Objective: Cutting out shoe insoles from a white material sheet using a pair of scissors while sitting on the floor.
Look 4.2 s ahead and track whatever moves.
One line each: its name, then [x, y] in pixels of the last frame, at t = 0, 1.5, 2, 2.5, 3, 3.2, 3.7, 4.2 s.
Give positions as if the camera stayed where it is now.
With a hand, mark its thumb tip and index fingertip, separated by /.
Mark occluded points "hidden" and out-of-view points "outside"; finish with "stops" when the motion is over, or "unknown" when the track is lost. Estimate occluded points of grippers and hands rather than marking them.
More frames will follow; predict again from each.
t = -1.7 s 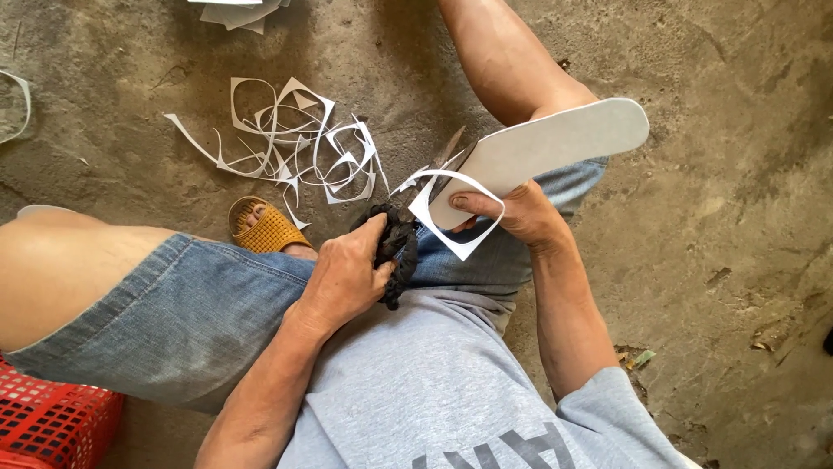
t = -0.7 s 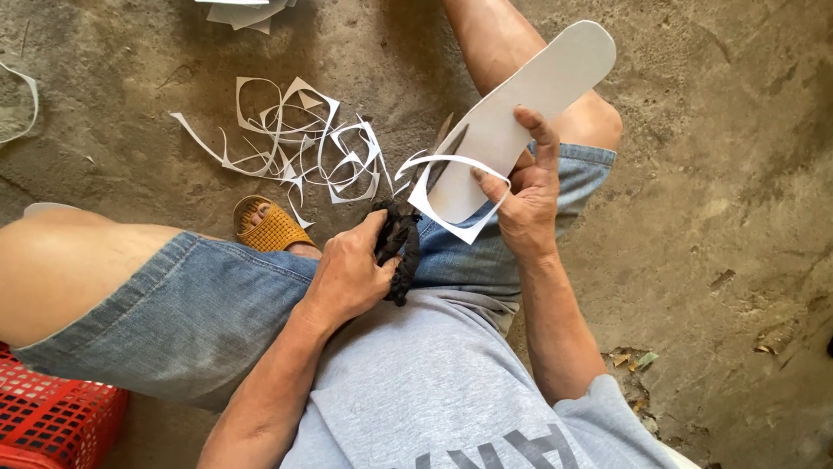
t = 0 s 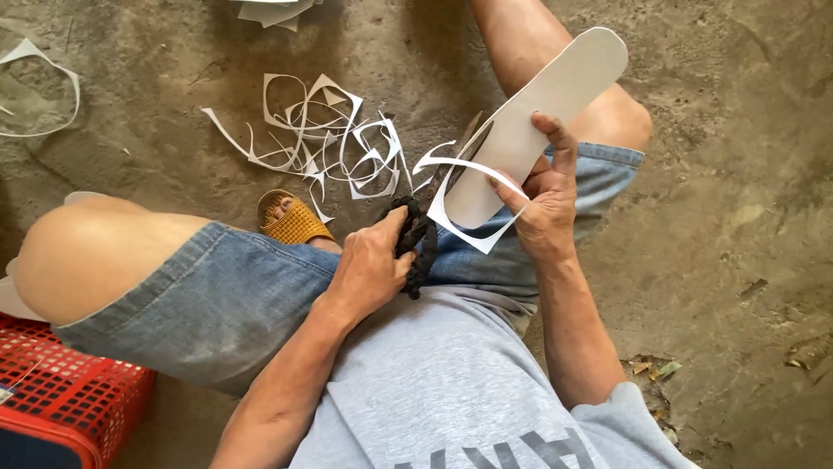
white rounded insole: [531, 124] [508, 135] [510, 147] [511, 148] [501, 153] [502, 153] [494, 156] [490, 156]
left hand: [413, 254]/[409, 210] [411, 254]/[407, 218] [407, 250]/[402, 211] [406, 254]/[402, 212] [407, 257]/[402, 222] stops
right hand: [491, 176]/[543, 120] [471, 196]/[507, 138] [532, 144]/[520, 142] [532, 132]/[521, 142] [514, 144]/[502, 155] [515, 144]/[502, 153] [497, 154]/[486, 160] [496, 156]/[486, 162]

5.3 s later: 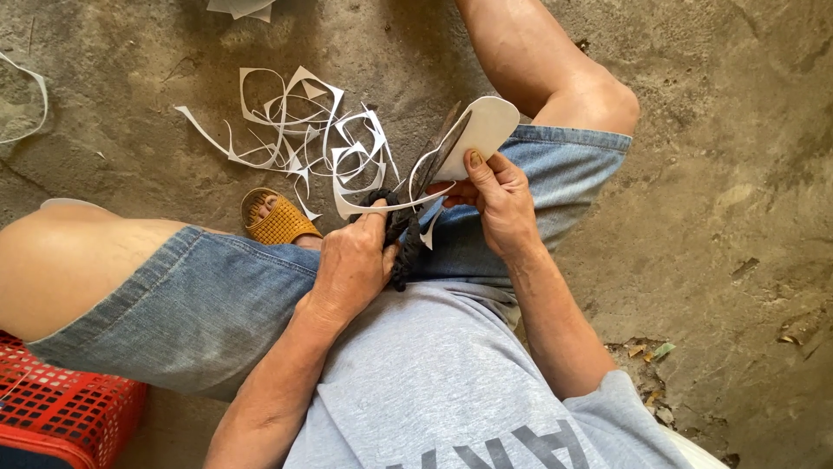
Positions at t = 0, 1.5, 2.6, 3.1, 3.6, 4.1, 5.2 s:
large scissors with black wrapped handles: [411, 198] [411, 199] [410, 194] [404, 194] [391, 190] [387, 190] [367, 187]
white rounded insole: [470, 146] [470, 151] [459, 154] [448, 155] [436, 148] [438, 140] [487, 41]
left hand: [391, 248]/[383, 201] [390, 251]/[384, 200] [391, 244]/[384, 199] [388, 241]/[380, 199] [380, 234]/[367, 189] [379, 236]/[367, 193] [398, 199]/[401, 192]
right hand: [468, 153]/[457, 158] [483, 146]/[469, 154] [462, 149]/[451, 155] [449, 150]/[441, 156] [444, 141]/[434, 145] [451, 133]/[444, 142] [532, 38]/[518, 48]

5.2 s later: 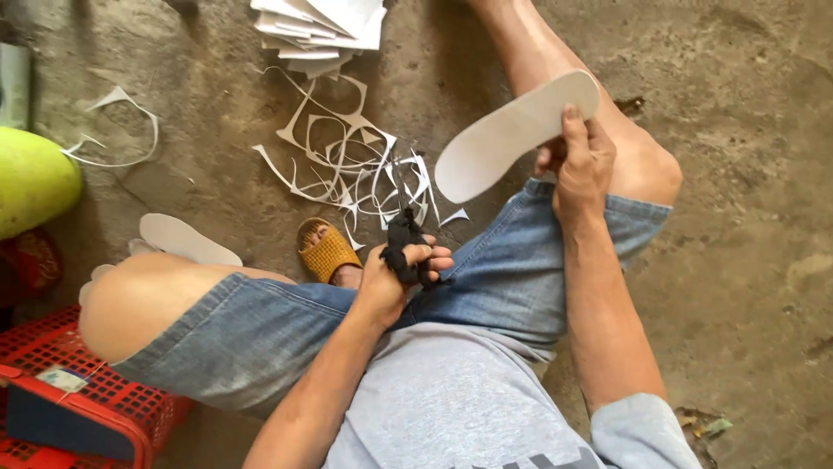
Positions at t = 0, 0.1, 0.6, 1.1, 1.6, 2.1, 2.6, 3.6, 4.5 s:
large scissors with black wrapped handles: [404, 234] [390, 234] [229, 184] [189, 177] [196, 184] [224, 152] [217, 139] [12, 206] [116, 188]
white rounded insole: [513, 134] [512, 139] [345, 124] [113, 266] stops
wide smudged white sheet: hidden hidden outside outside outside outside [333, 144] [155, 107] [155, 107]
left hand: [430, 248]/[434, 240] [421, 240]/[424, 225] [248, 179]/[227, 178] [207, 233]/[185, 199] [221, 236]/[182, 199] [251, 194]/[212, 161] [242, 175]/[221, 157] [94, 202]/[100, 186] [180, 206]/[197, 190]
right hand: [571, 110]/[558, 117] [570, 112]/[559, 118] [468, 124]/[481, 106] [349, 227]/[356, 206] [326, 56]/[341, 37] [330, 48]/[342, 16] [269, 275]/[254, 252] [348, 32]/[350, 29] outside

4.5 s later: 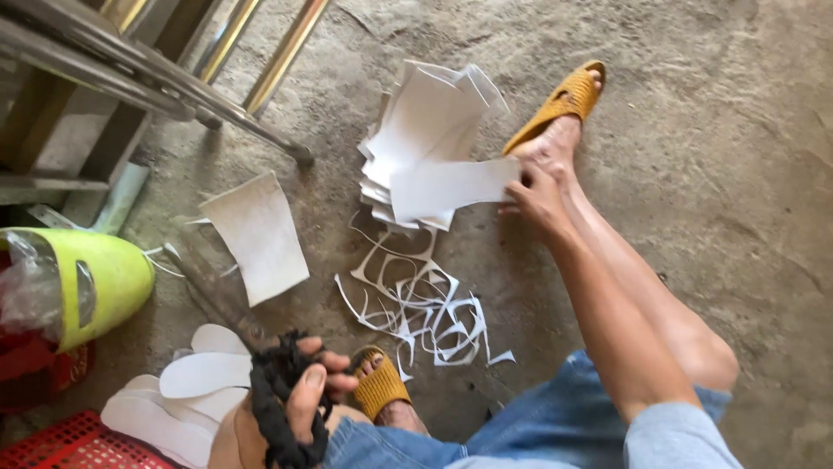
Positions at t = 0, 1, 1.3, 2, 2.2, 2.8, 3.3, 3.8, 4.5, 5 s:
large scissors with black wrapped handles: [258, 345] [459, 383] [444, 371] [439, 362] [451, 372] [455, 401] [504, 398] [510, 401] [505, 401] [502, 398]
white tapered insole blank: [452, 186] [530, 374] [617, 359] [568, 364] [551, 379] [580, 414] [554, 382] [578, 414] [561, 431] [560, 428]
left hand: [314, 368]/[320, 347] [476, 424]/[466, 386] [474, 405]/[458, 382] [473, 402]/[455, 367] [460, 408]/[450, 372] [496, 435]/[486, 407] [519, 442]/[507, 416] [502, 454]/[491, 414] [503, 453]/[491, 414] [498, 443]/[491, 405]
right hand: [508, 185]/[500, 172] [510, 411]/[506, 395] [548, 380]/[548, 374] [582, 389]/[568, 400] [598, 428]/[597, 421] [603, 352]/[642, 343] [579, 350]/[600, 323] [580, 369]/[619, 330] [557, 382]/[587, 340] [557, 382]/[585, 339]

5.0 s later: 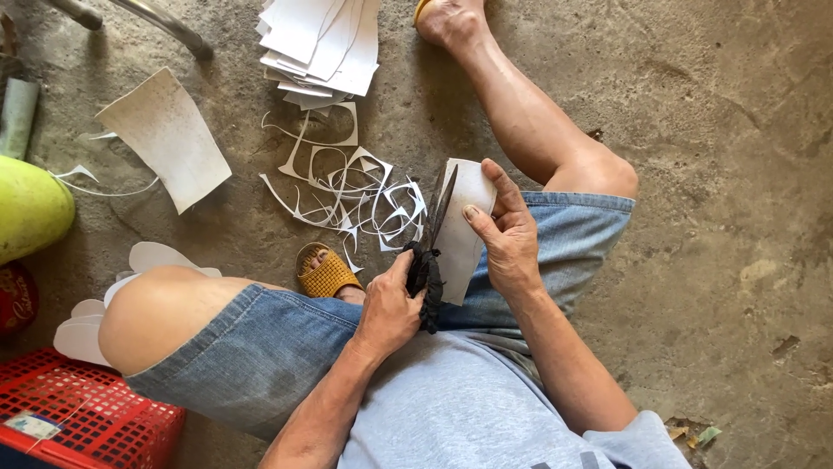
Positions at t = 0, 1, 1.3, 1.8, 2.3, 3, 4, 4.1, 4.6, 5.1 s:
white tapered insole blank: [461, 231] [461, 240] [463, 245] [493, 249] [509, 246] [525, 252] [539, 258] [542, 259] [545, 260] [549, 252]
right hand: [469, 207]/[491, 161] [466, 216]/[486, 170] [463, 215]/[478, 167] [477, 211]/[489, 160] [486, 218]/[496, 156] [495, 213]/[494, 150] [491, 218]/[489, 206] stops

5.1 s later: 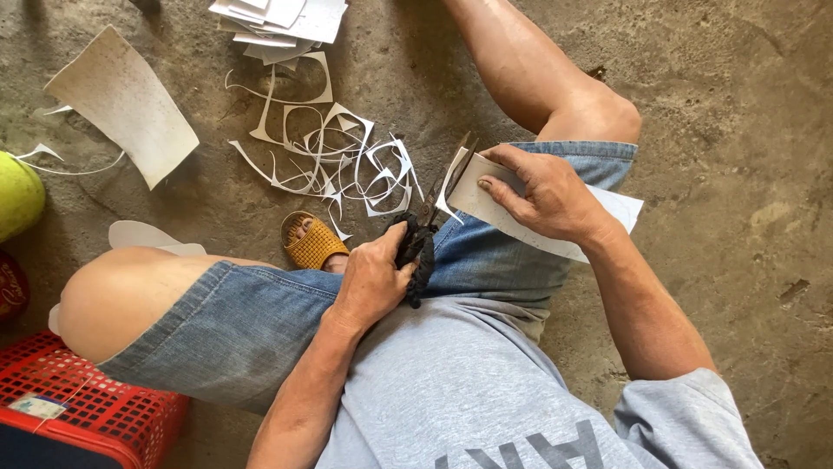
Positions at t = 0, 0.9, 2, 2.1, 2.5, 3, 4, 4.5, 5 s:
large scissors with black wrapped handles: [426, 219] [414, 209] [410, 206] [408, 206] [409, 205] [417, 207] [423, 210] stops
white tapered insole blank: [541, 210] [518, 161] [544, 155] [539, 161] [548, 155] [572, 90] [551, 82] [541, 85] [531, 101]
left hand: [418, 264]/[412, 227] [430, 245]/[425, 231] [414, 248]/[403, 207] [417, 245]/[405, 205] [415, 243]/[406, 207] [413, 251]/[405, 215] [418, 261]/[406, 216] [419, 263]/[412, 223] [414, 263]/[408, 225]
right hand: [483, 176]/[479, 163] [449, 213]/[435, 199] [463, 177]/[463, 165] [458, 177]/[460, 164] [461, 167]/[468, 151] [477, 152]/[480, 143] [470, 155]/[467, 151] [475, 161]/[469, 146] [470, 177]/[466, 161]

